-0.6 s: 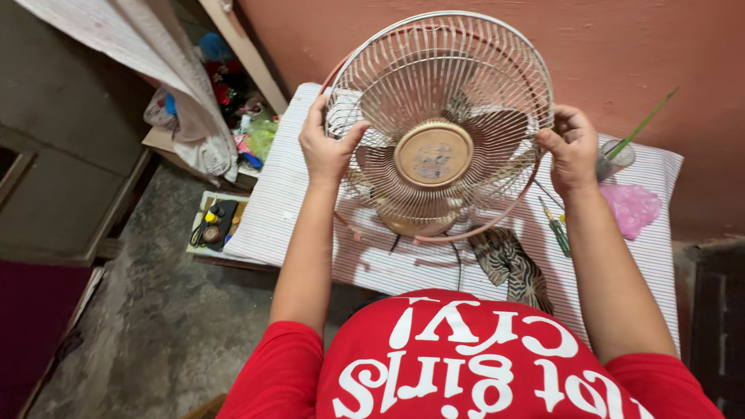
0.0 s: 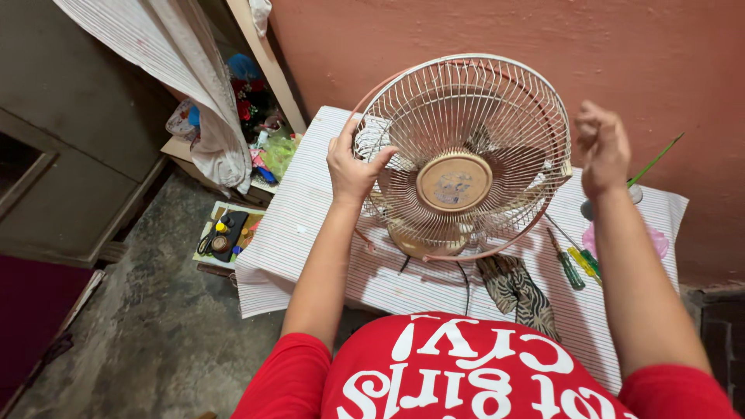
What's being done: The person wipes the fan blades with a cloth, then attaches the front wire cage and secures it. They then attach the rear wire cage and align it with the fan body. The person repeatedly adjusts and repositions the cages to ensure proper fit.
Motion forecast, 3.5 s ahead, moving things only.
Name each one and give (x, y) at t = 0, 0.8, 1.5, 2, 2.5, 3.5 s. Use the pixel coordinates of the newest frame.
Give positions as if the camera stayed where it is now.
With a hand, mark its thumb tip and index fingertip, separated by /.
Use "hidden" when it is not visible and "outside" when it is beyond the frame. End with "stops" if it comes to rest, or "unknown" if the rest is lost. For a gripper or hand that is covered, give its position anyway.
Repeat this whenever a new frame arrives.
pink plastic fan rim ring: (456, 63) (452, 38) (455, 63) (458, 61) (458, 62) (450, 64)
right hand: (600, 119)/(582, 110) (493, 43)/(485, 35) (509, 68)/(499, 58) (510, 63)/(504, 57) (505, 64)/(499, 61) (458, 61)/(459, 60)

